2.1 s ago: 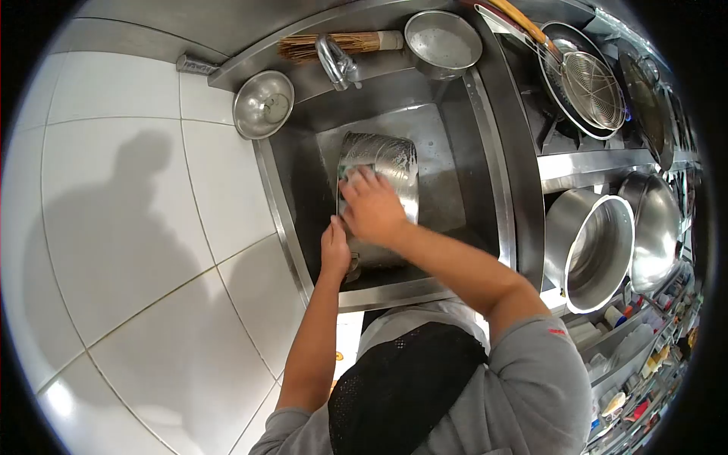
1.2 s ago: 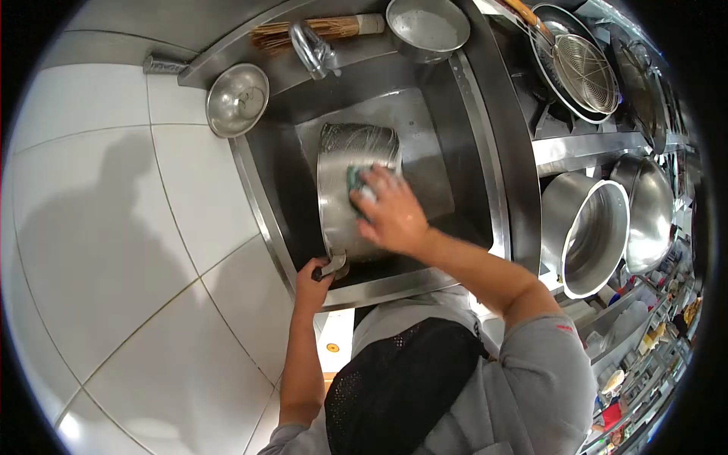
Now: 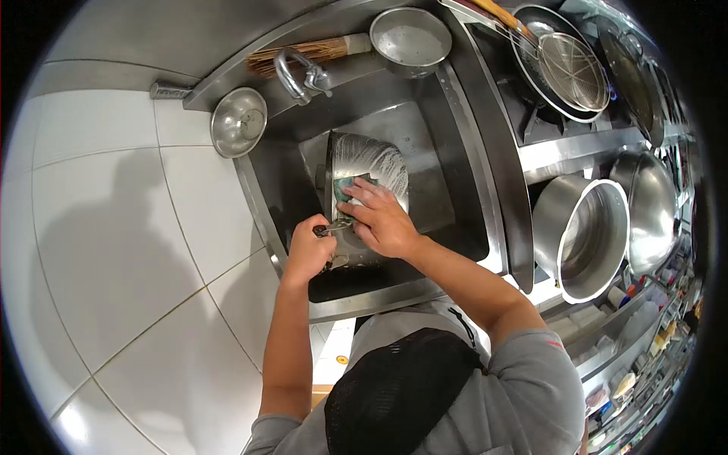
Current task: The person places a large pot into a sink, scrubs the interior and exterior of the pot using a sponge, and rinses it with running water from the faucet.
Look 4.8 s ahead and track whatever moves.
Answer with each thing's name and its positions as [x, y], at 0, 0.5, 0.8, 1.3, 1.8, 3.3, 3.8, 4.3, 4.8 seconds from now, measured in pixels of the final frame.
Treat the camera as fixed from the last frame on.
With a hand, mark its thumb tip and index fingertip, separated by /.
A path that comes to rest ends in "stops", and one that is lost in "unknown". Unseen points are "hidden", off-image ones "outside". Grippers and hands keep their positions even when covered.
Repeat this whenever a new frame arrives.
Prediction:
large steel pot: [367, 199] [372, 185] [371, 180] [367, 180] [359, 204] [360, 206] [373, 201] [364, 209] [362, 207]
green sponge: [351, 193] [382, 187] [359, 174] [351, 154] [357, 195] [383, 170] [388, 168] [374, 161] [366, 156]
left hand: [332, 243]/[329, 238] [335, 187]/[334, 183] [334, 161]/[334, 160] [343, 223]/[347, 227] [319, 197]/[331, 213] [320, 225]/[337, 237] [333, 197]/[344, 214] [325, 251]/[333, 261] [325, 240]/[338, 250]
right hand: [364, 216]/[350, 198] [386, 211]/[378, 190] [377, 197]/[357, 179] [368, 180]/[347, 160] [360, 229]/[350, 198] [375, 159]/[378, 150] [384, 156]/[384, 145] [363, 142]/[365, 142] [353, 142]/[358, 139]

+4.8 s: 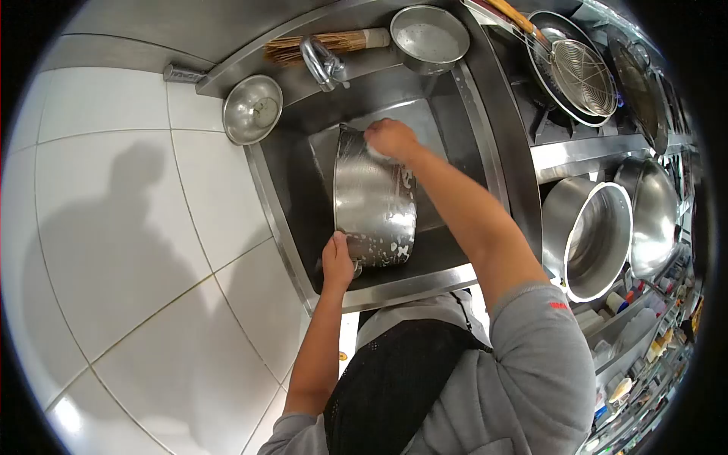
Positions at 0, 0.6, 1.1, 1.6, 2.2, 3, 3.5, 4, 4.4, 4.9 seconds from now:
large steel pot: [374, 199] [370, 204] [372, 205] [378, 190] [371, 190] [364, 193] [362, 187] [375, 187] [384, 203] [369, 209]
green sponge: [379, 149] [356, 163] [395, 159] [359, 155] [370, 138] [353, 161] [366, 191] [412, 182] [444, 180] [428, 35]
left hand: [337, 230]/[348, 242] [341, 241]/[344, 250] [345, 227]/[345, 239] [299, 194]/[315, 197] [297, 205]/[314, 208] [295, 206]/[313, 213] [295, 208]/[312, 214] [310, 193]/[325, 199] [365, 216]/[361, 230] [370, 239]/[363, 248]
right hand: [367, 135]/[372, 132] [357, 160]/[358, 152] [401, 143]/[393, 139] [369, 174]/[370, 142] [373, 135]/[377, 123] [345, 168]/[351, 174] [354, 196]/[374, 180] [406, 183]/[410, 192] [432, 194]/[443, 186] [414, 42]/[426, 19]

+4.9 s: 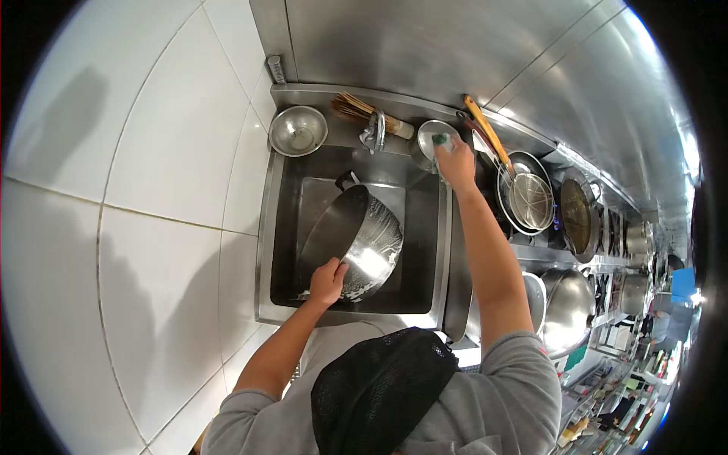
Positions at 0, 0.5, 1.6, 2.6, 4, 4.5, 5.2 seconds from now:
large steel pot: [354, 242] [351, 237] [348, 218] [348, 223] [365, 212] stops
left hand: [346, 264]/[336, 271] [344, 267]/[335, 276] [343, 196]/[347, 208] [347, 186]/[354, 189] [378, 181]/[380, 175] [385, 181]/[388, 178] [380, 184]/[381, 171]
right hand: [436, 147]/[448, 135] [379, 157]/[389, 158] [387, 142]/[374, 137] [364, 166]/[364, 175] [388, 174]/[385, 177] [392, 171]/[391, 172] [375, 157]/[376, 158]

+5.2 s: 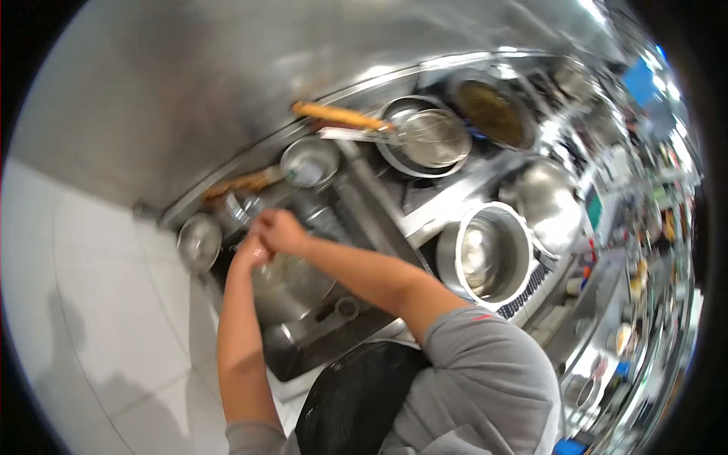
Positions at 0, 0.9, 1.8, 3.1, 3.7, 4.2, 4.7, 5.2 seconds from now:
large steel pot: [287, 274] [274, 280] [275, 281] [288, 282] [288, 284] [286, 307] [296, 292] [314, 298]
left hand: [280, 243]/[277, 229] [271, 250]/[268, 250] [278, 225]/[274, 230] [318, 329]/[313, 323] [308, 332]/[301, 330] [274, 309]/[270, 314] [321, 301]/[322, 301] [263, 219]/[263, 214]
right hand: [255, 229]/[259, 227] [261, 286]/[260, 284] [273, 296]/[269, 290] [243, 233]/[246, 247] [317, 228]/[322, 230] [258, 244]/[262, 251] [259, 273]/[266, 277] [302, 296]/[308, 295]

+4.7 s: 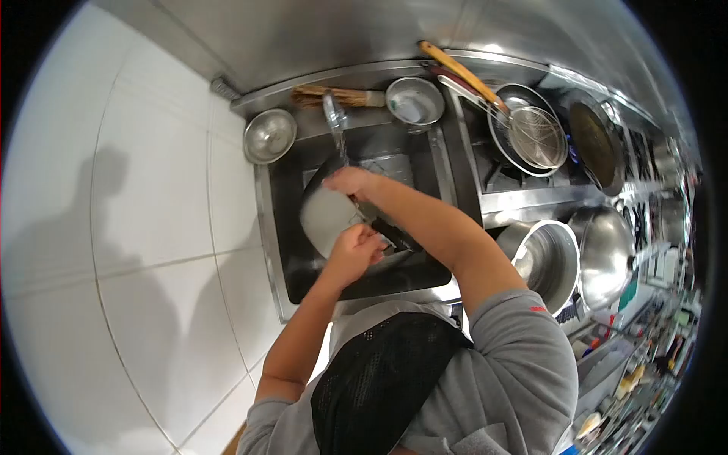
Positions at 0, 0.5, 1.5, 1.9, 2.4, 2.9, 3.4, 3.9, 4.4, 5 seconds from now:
large steel pot: [353, 218] [367, 232] [361, 230] [357, 223] [356, 222] [351, 233] [368, 217] [332, 230] [351, 243] [323, 226]
left hand: [379, 236]/[378, 237] [345, 136]/[347, 132] [317, 145]/[317, 159] [336, 175]/[331, 197] [377, 242]/[370, 249] [306, 196]/[287, 194] [306, 196]/[293, 199] [243, 214]/[246, 218] [319, 223]/[317, 225] [379, 226]/[361, 224]
right hand: [320, 185]/[326, 193] [357, 224]/[361, 226] [380, 263]/[393, 269] [391, 270]/[386, 269] [318, 212]/[328, 217] [371, 276]/[371, 266] [418, 259]/[418, 261] [420, 236]/[419, 235] [361, 179]/[355, 172] [306, 180]/[304, 187]

